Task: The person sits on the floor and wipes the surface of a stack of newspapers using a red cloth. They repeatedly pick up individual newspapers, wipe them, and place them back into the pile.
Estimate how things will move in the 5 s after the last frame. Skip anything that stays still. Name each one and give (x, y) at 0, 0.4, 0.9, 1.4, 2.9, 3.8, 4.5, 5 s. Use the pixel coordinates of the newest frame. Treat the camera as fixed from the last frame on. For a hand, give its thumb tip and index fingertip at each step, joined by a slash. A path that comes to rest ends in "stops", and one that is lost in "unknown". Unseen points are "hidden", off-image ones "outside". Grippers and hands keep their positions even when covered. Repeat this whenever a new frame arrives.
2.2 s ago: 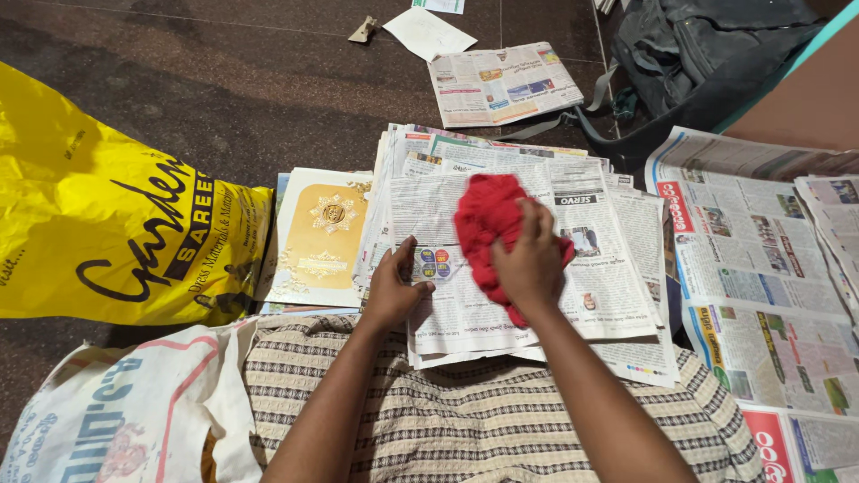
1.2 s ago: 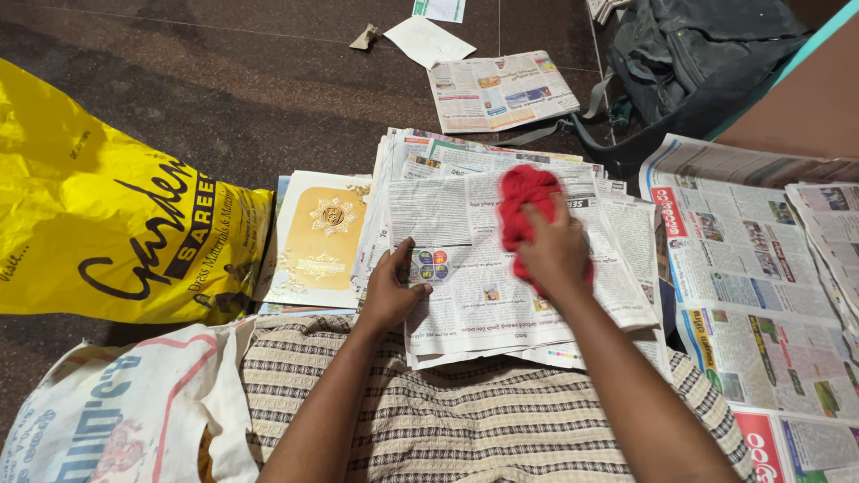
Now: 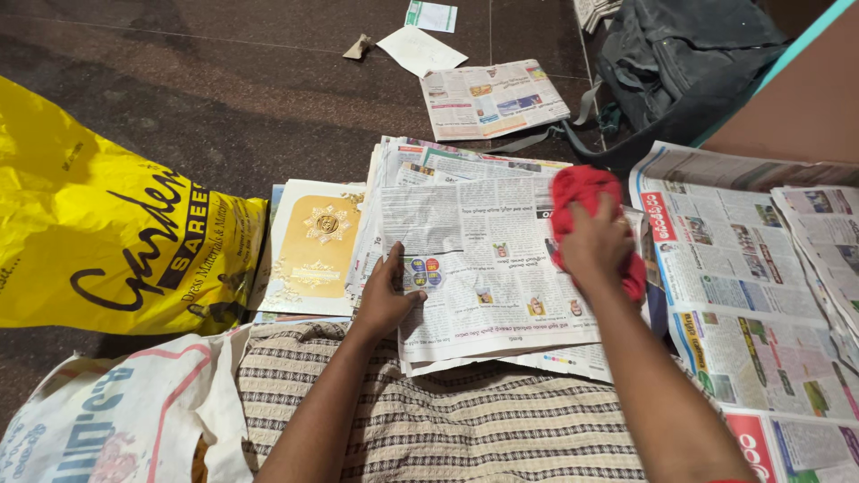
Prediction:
red cloth: (593, 221) (440, 271) (580, 250) (468, 282) (528, 198) (635, 279) (641, 278) (580, 226)
folded newspaper with yellow B.Tech advertisement: (510, 268) (514, 266) (507, 270) (511, 270) (510, 266) (394, 118) (480, 246) (476, 247)
left hand: (424, 297)/(398, 241) (417, 295)/(405, 248) (424, 296)/(397, 239) (423, 298)/(401, 246) (424, 293)/(391, 241) (349, 212)/(361, 183) (391, 297)/(400, 295) (396, 292)/(408, 285)
right hand: (567, 238)/(570, 205) (423, 301)/(421, 259) (552, 275)/(567, 237) (466, 315)/(464, 271) (516, 211)/(532, 178) (630, 288)/(664, 273) (637, 283)/(673, 270) (546, 267)/(581, 234)

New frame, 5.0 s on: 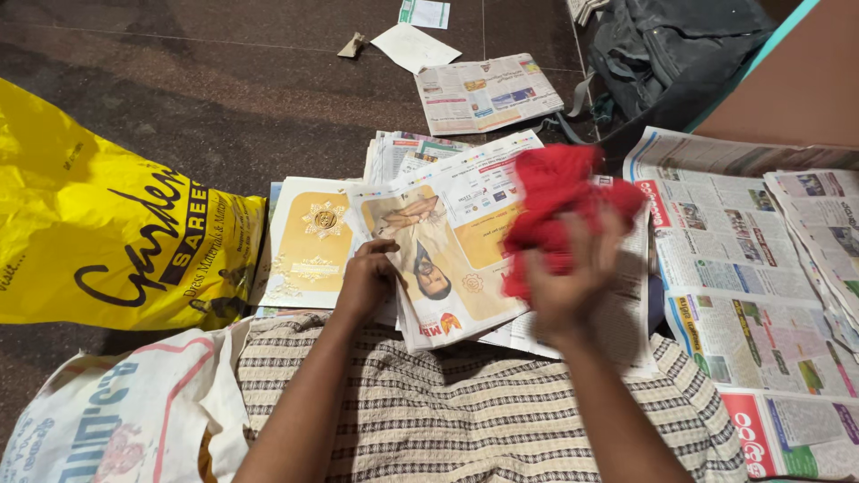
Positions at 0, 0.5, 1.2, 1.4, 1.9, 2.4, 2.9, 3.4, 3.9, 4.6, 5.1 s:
red cloth: (564, 212) (443, 269) (449, 259) (450, 259) (450, 260) (450, 259) (467, 253) (567, 232) (500, 239) (468, 246) (461, 244)
folded newspaper with yellow B.Tech advertisement: (467, 239) (494, 235) (492, 234) (491, 234) (492, 235) (491, 233) (490, 233) (475, 227) (491, 230) (500, 226) (489, 223)
left hand: (390, 286)/(401, 279) (387, 281)/(387, 273) (409, 269)/(392, 249) (413, 285)/(385, 235) (416, 295)/(394, 239) (417, 296)/(396, 241) (421, 295)/(397, 241) (420, 291)/(393, 236) (421, 295)/(400, 238) (425, 295)/(405, 238) (418, 292)/(398, 235)
right hand: (532, 254)/(564, 219) (407, 305)/(419, 250) (437, 275)/(458, 228) (434, 274)/(454, 228) (429, 275)/(450, 228) (429, 277)/(448, 230) (452, 274)/(463, 227) (544, 242)/(570, 204) (474, 258)/(496, 210) (439, 275)/(451, 223) (434, 272)/(445, 221)

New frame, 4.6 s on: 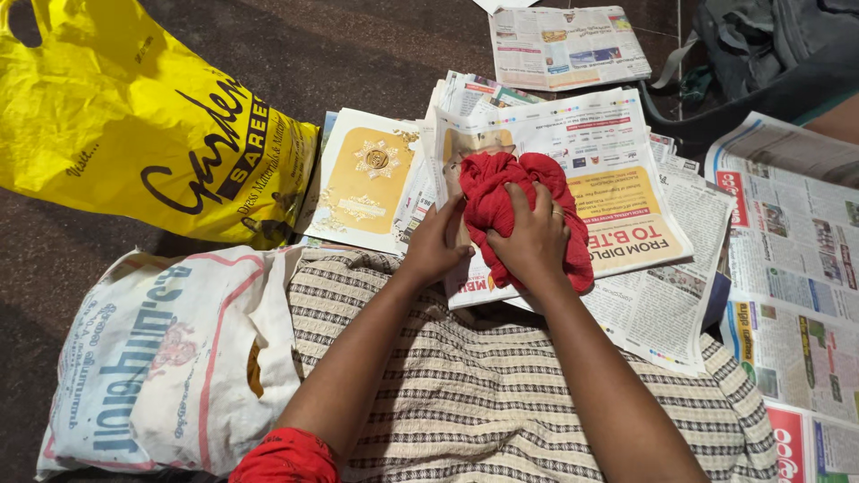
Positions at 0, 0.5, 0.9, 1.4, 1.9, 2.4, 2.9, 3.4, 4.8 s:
red cloth: (523, 211) (517, 207) (515, 211) (519, 206) (519, 207) (516, 204) (519, 210) (600, 201) (625, 206)
folded newspaper with yellow B.Tech advertisement: (561, 195) (550, 189) (547, 191) (550, 187) (552, 189) (550, 186) (551, 190) (540, 195) (542, 199)
right hand: (487, 237)/(510, 184) (483, 233)/(503, 181) (482, 234)/(502, 183) (484, 232)/(504, 181) (486, 233)/(506, 181) (484, 232)/(505, 179) (486, 233)/(508, 181) (562, 218)/(601, 175) (584, 216)/(634, 178)

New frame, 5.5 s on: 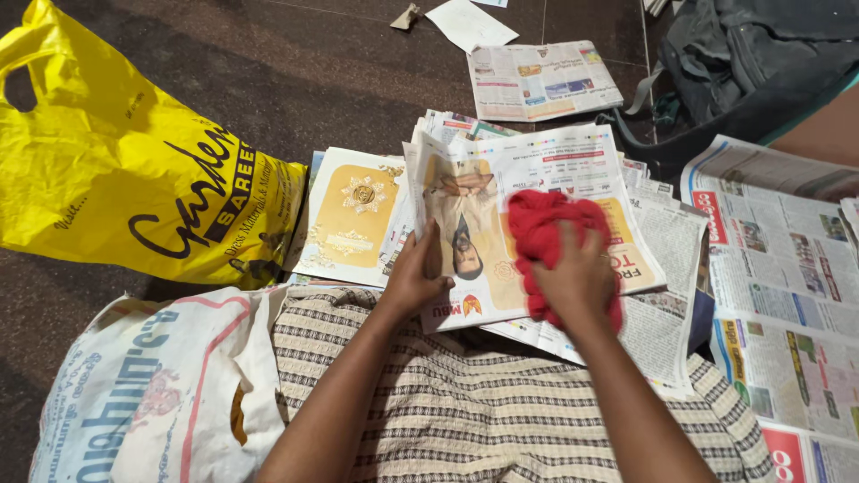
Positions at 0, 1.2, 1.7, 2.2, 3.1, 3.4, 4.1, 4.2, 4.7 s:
red cloth: (562, 246) (539, 204) (546, 167) (519, 254) (733, 292) (794, 273) (497, 253) (526, 236) (679, 261)
folded newspaper with yellow B.Tech advertisement: (534, 224) (538, 230) (530, 233) (531, 235) (540, 45) (564, 242) (560, 281) (560, 280) (549, 287)
left hand: (452, 285)/(429, 215) (457, 296)/(427, 218) (457, 294)/(422, 220) (453, 293)/(425, 219) (464, 197)/(505, 174) (474, 279)/(498, 266) (425, 264)/(432, 248) (428, 263)/(432, 257) (427, 262)/(433, 257)
right hand: (531, 268)/(563, 222) (502, 223)/(532, 179) (525, 191)/(548, 149) (492, 279)/(506, 233) (692, 277)/(752, 257) (727, 268)/(810, 255) (467, 276)/(481, 224) (496, 254)/(518, 207) (648, 269)/(692, 239)

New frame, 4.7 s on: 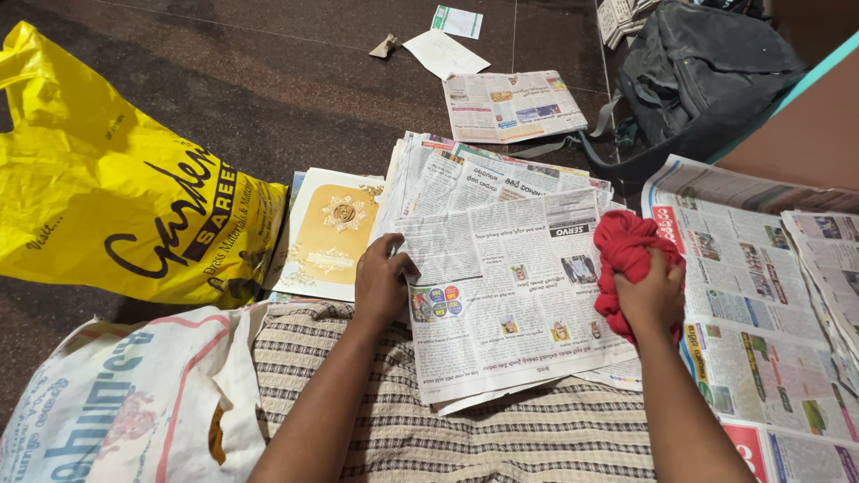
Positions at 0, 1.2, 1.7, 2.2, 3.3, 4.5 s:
red cloth: (636, 266) (589, 310) (642, 305) stops
folded newspaper with yellow B.Tech advertisement: (523, 295) (401, 148) (533, 254) (572, 256) outside outside
left hand: (408, 276)/(413, 271) (344, 234)/(350, 235) (382, 257)/(388, 238) (383, 261)/(388, 244) (395, 244)/(374, 216) (390, 262)/(378, 231)
right hand: (614, 276)/(651, 247) (573, 294)/(585, 253) (699, 229)/(717, 208) (600, 223)/(611, 169) outside (687, 272)/(700, 257)

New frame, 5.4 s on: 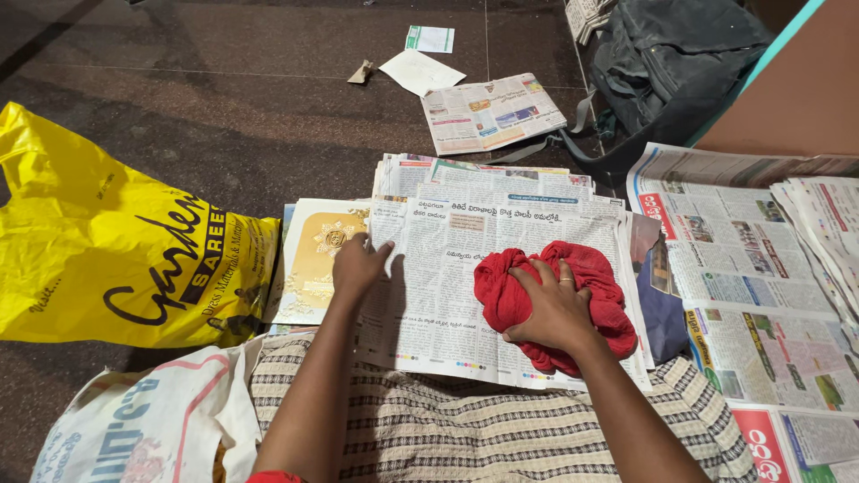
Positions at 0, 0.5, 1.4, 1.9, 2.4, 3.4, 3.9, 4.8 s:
red cloth: (556, 301) (563, 299) (566, 307) (561, 243) (400, 278) (413, 263) (544, 215) (449, 265)
folded newspaper with black Telugu headline: (497, 286) (501, 284) (501, 285) (502, 273) (512, 277) (514, 281) (503, 279) (482, 238)
left hand: (392, 246)/(368, 240) (387, 232)/(355, 220) (379, 271)/(377, 265) (390, 274)/(394, 277) (394, 284)/(389, 263) (400, 295)/(384, 279) (406, 294)/(387, 281) (398, 282)/(361, 252)
right hand: (508, 344)/(515, 269) (508, 341)/(518, 269) (518, 328)/(524, 267) (543, 239)/(612, 181) (374, 292)/(393, 255) (402, 281)/(402, 240) (532, 223)/(551, 192) (431, 285)/(438, 245)

